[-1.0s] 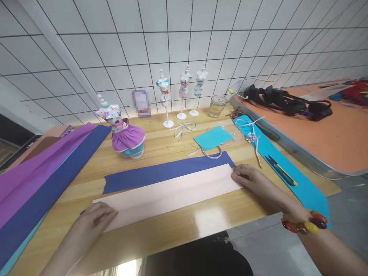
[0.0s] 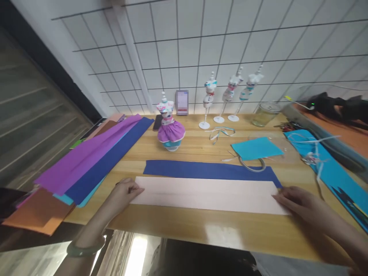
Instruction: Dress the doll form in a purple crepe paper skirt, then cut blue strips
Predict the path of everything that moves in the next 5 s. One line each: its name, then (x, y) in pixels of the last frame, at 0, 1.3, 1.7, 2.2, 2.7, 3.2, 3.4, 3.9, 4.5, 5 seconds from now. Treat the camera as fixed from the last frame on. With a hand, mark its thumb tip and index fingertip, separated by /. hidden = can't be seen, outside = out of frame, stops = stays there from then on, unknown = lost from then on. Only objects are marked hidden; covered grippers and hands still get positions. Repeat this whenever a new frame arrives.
right hand: (274, 197)/(276, 202) (276, 194)/(288, 205) (279, 196)/(291, 206) (280, 195)/(271, 183) (269, 203)/(241, 193) (309, 213)/(275, 194) (316, 213)/(289, 194) (174, 216)/(172, 194) (191, 207)/(189, 189) (245, 196)/(238, 191)

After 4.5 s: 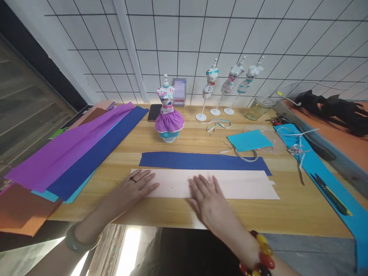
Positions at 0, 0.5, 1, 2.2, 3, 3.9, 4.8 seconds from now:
left hand: (143, 188)/(157, 185) (140, 185)/(155, 184) (136, 185)/(154, 184) (135, 183)/(154, 183) (135, 183)/(154, 183) (137, 183)/(154, 184) (134, 184)/(153, 183)
right hand: (191, 196)/(188, 180) (241, 184)/(235, 180) (250, 185)/(243, 179) (250, 191)/(234, 181) (257, 198)/(247, 178) (198, 202)/(199, 181) (270, 183)/(263, 181)

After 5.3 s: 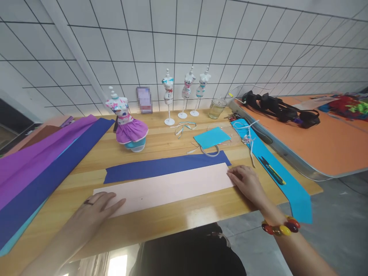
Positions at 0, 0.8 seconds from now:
left hand: (96, 208)/(122, 200) (109, 212)/(123, 203)
right hand: (229, 173)/(229, 174) (132, 220)/(131, 199)

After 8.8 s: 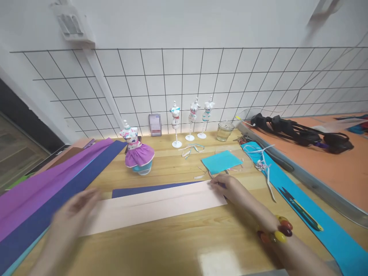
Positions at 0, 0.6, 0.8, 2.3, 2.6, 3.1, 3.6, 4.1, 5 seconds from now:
pale pink crepe paper strip: (160, 205) (155, 206) (154, 207) (151, 206) stops
black and yellow thread snips: (300, 209) (300, 209) (300, 209) (295, 205) (286, 193) (240, 201) (231, 199) (230, 200) (226, 200)
left hand: (97, 195)/(95, 191) (171, 198)/(168, 200) (172, 198)/(168, 202) (213, 198)/(213, 204) (214, 199)/(214, 204) stops
right hand: (214, 185)/(210, 186) (217, 192)/(217, 193) (215, 186)/(216, 186) (301, 208)/(297, 205) (293, 199)/(285, 193) (240, 203)/(238, 209) (232, 200)/(235, 209) (230, 201)/(236, 211) (226, 202)/(229, 209)

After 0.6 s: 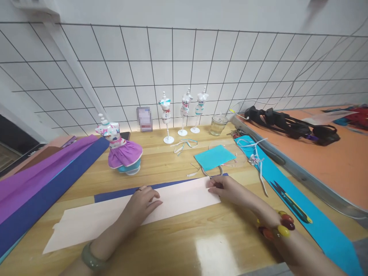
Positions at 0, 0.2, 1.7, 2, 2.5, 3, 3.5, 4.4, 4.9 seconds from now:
black and yellow thread snips: (290, 202) (290, 202) (287, 200) (280, 190) (234, 201) (225, 199) (224, 200) (219, 201) (220, 201)
left hand: (161, 200)/(159, 202) (162, 200)/(158, 205) (206, 198)/(206, 203) (207, 199)/(207, 204) (208, 199)/(207, 202) stops
right hand: (210, 190)/(210, 192) (209, 184)/(209, 184) (293, 202)/(288, 198) (287, 195)/(278, 188) (234, 203)/(231, 208) (226, 200)/(228, 208) (224, 201)/(230, 210) (220, 203)/(223, 209) (221, 202)/(223, 208)

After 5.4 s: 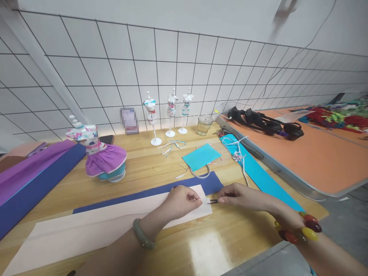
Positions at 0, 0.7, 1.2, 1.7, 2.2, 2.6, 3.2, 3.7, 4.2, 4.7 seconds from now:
black and yellow thread snips: (216, 201) (208, 198) (209, 198) (204, 199) (203, 201) (203, 200) (197, 204) (192, 204) (191, 204) (187, 206)
left hand: (202, 202)/(200, 206) (201, 200)/(200, 202) (202, 201)/(201, 202) (198, 201)/(197, 203) (197, 200)/(196, 203) (197, 200)/(196, 203) (190, 203)/(192, 205) (192, 202)/(191, 204) (185, 203)/(188, 204) (179, 206)/(181, 207)
right hand: (219, 201)/(223, 207) (211, 199)/(216, 203) (210, 200)/(215, 204) (204, 201)/(218, 202) (203, 203)/(217, 203) (200, 203)/(214, 205) (199, 204)/(212, 208) (194, 205)/(206, 208) (193, 205)/(207, 208) (188, 207)/(201, 211)

